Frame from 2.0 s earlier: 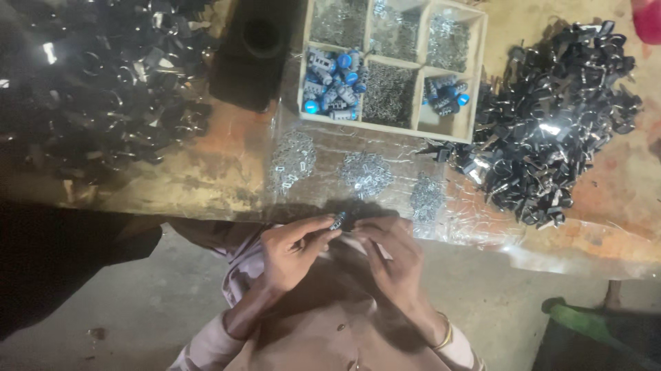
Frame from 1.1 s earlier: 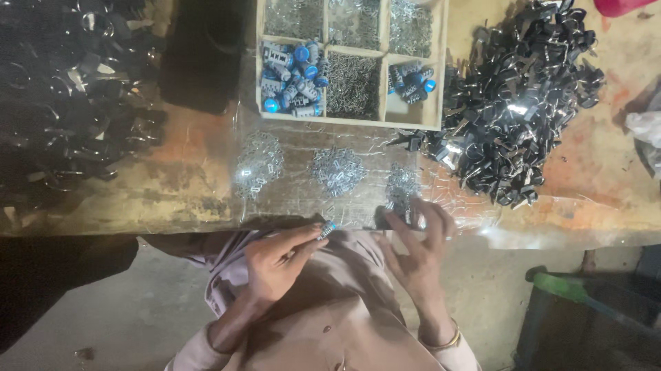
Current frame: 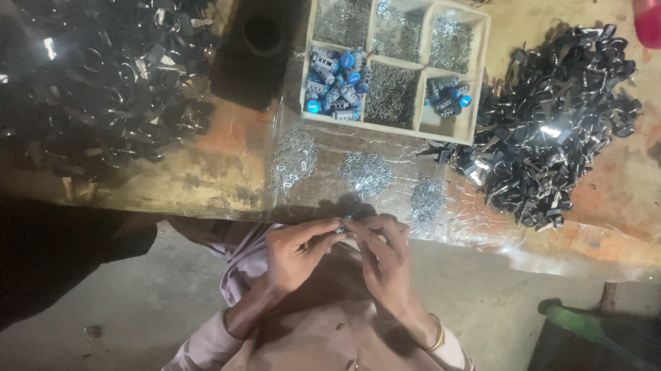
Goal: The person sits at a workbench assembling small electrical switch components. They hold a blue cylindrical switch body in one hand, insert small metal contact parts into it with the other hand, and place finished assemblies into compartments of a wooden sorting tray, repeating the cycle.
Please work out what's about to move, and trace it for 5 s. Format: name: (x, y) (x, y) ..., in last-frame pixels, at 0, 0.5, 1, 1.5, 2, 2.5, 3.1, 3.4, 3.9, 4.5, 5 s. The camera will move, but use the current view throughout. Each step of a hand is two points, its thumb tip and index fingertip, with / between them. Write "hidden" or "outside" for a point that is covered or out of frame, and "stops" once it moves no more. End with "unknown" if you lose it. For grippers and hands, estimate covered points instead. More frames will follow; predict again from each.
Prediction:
blue-capped grey cylinder: (341, 227) (350, 229) (357, 248) (361, 240) (365, 243) (360, 240) (363, 237) (369, 239) (432, 209) (438, 261) (427, 255)
black-headed keys on a ring: hidden hidden (480, 182) (564, 211) (411, 238) (397, 244) (400, 248) (395, 249) (394, 225) (396, 236) (400, 237)
left hand: (336, 238)/(334, 221) (337, 244)/(341, 233) (353, 253)/(355, 239) (352, 240)/(360, 229) (360, 244)/(368, 231) (365, 247)/(365, 231) (369, 241)/(370, 228) (372, 248)/(374, 232) (376, 243)/(374, 226) (374, 252)/(374, 235) (373, 249)/(377, 235)
right hand: (356, 238)/(351, 224) (354, 250)/(364, 223) (447, 170)/(477, 151) (545, 212)/(564, 203) (401, 239)/(398, 224) (386, 241)/(388, 230) (386, 238)/(387, 227) (381, 240)/(381, 231) (433, 210)/(428, 200) (450, 228)/(448, 242) (456, 229)/(448, 240)

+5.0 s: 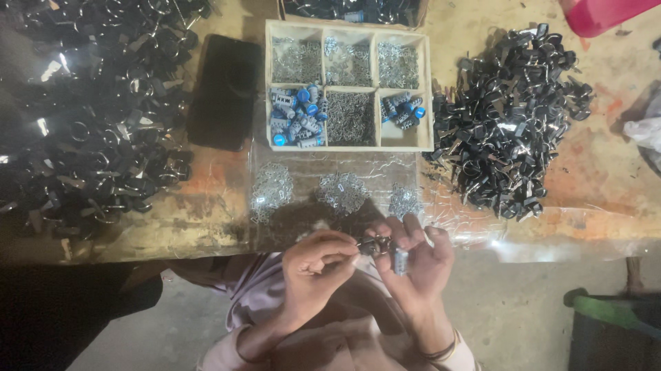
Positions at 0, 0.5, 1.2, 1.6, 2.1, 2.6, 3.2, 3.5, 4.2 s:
black-headed keys on a ring: (373, 246) (391, 255) hidden hidden hidden hidden hidden hidden hidden
blue-capped grey cylinder: hidden hidden hidden hidden (357, 105) (332, 106) stops
left hand: (352, 262)/(353, 249) (378, 265)/(384, 252) (391, 119)/(384, 112) (391, 119)/(384, 101) (354, 111)/(357, 95) (326, 118)/(330, 96) (328, 121)/(329, 99) stops
right hand: (421, 231)/(417, 242) (398, 267)/(402, 248) (437, 171)/(441, 158) (438, 163)/(447, 154) (383, 129)/(383, 118) (359, 112)/(361, 101) (353, 115)/(347, 99) (358, 103)/(351, 89) (359, 102)/(356, 100)

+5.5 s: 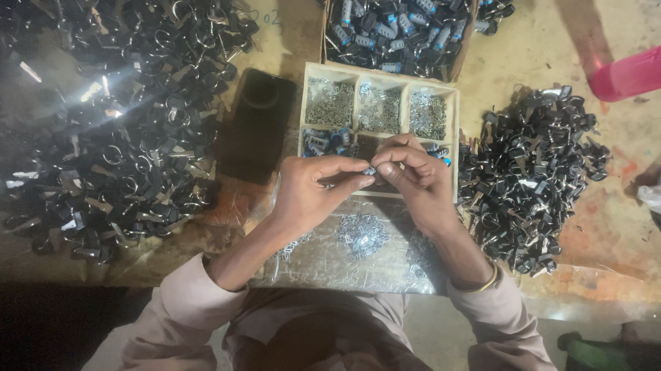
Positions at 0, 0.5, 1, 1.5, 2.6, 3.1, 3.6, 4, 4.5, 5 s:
right hand: (379, 171)/(373, 164) (382, 164)/(386, 160) (391, 156)/(393, 149) (376, 170)/(375, 159) (378, 172)/(372, 159) (386, 167)/(379, 157) (389, 155)/(390, 147) (382, 165)/(379, 157) stops

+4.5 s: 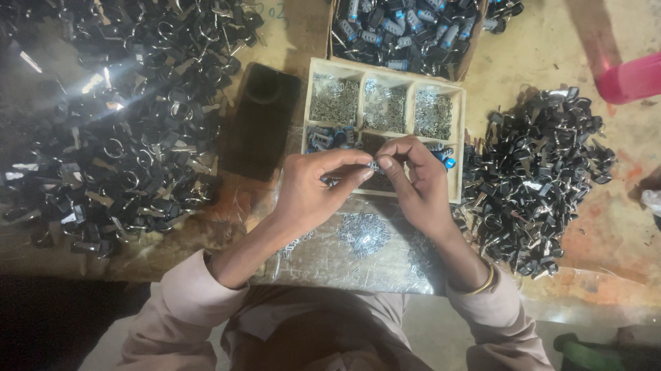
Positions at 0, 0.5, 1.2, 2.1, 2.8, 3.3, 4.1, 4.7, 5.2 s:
blue-capped grey cylinder: (374, 166) (375, 166) (377, 167) (382, 168) (378, 167) (375, 165) (332, 254) (342, 294) (346, 287)
left hand: (366, 173)/(369, 156) (367, 175)/(370, 159) (367, 175)/(369, 160) (367, 178)/(371, 162) (366, 175)/(370, 161) (364, 171)/(367, 155) (325, 260)/(328, 241) (335, 302)/(335, 287) (338, 299)/(337, 283)
right hand: (383, 162)/(383, 154) (383, 164)/(387, 157) (388, 166)/(389, 159) (398, 164)/(394, 157) (392, 171)/(387, 156) (442, 202)/(442, 194) (412, 268)/(425, 266) (397, 306)/(415, 282) (400, 300)/(406, 291)

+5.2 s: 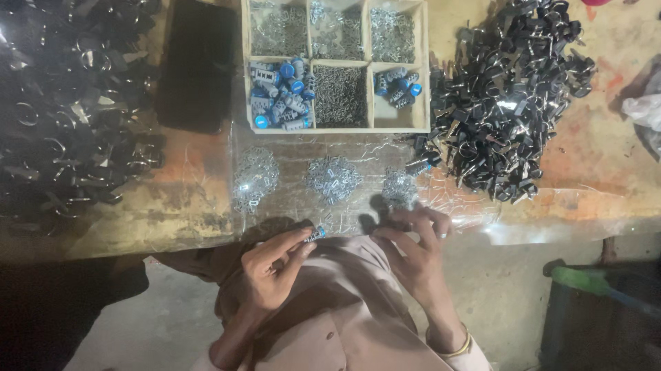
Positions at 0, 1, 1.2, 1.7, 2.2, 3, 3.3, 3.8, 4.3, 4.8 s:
blue-capped grey cylinder: (316, 234) (271, 238) (237, 241) (285, 238) (325, 233) (332, 237) (329, 236) (330, 236) (334, 237) (320, 232)
left hand: (309, 247)/(305, 230) (265, 253)/(259, 238) (237, 256)/(225, 242) (278, 254)/(275, 236) (315, 248)/(314, 231) (323, 252)/(323, 236) (321, 249)/(321, 232) (322, 250)/(321, 231) (326, 252)/(325, 237) (311, 249)/(309, 233)
right hand: (374, 239)/(378, 229) (295, 243)/(281, 223) (261, 245)/(251, 215) (315, 250)/(313, 243) (344, 238)/(342, 229) (357, 238)/(358, 224) (365, 242)/(369, 227) (345, 247)/(343, 237) (348, 246)/(347, 230) (369, 245)/(367, 239)

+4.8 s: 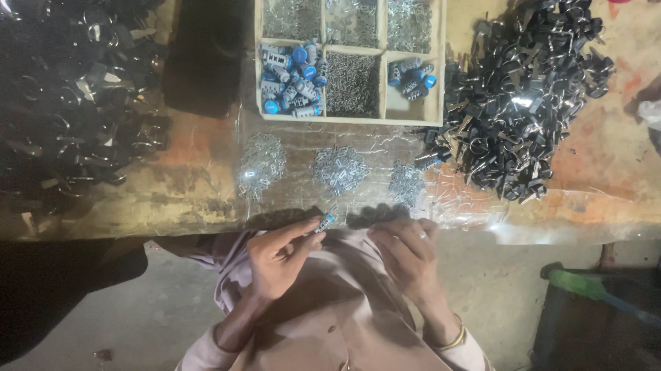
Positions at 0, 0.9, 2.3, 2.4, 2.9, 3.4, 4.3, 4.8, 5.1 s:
blue-capped grey cylinder: (325, 223) (315, 227) (228, 231) (235, 230) (277, 229) (282, 247) (294, 246) (317, 253) (328, 252)
black-headed keys on a ring: hidden hidden hidden hidden hidden hidden (455, 146) (547, 210) (357, 245)
left hand: (316, 239)/(314, 223) (300, 241)/(301, 228) (224, 245)/(213, 233) (232, 245)/(221, 232) (269, 246)/(265, 228) (278, 263)/(279, 251) (286, 250)/(281, 239) (309, 257)/(283, 262) (327, 257)/(296, 257)
right hand: (375, 237)/(374, 231) (332, 242)/(334, 218) (265, 244)/(246, 223) (272, 245)/(262, 235) (283, 241)/(286, 235) (283, 260)/(290, 243) (422, 146)/(443, 126) (547, 223)/(559, 201) (346, 256)/(361, 240)

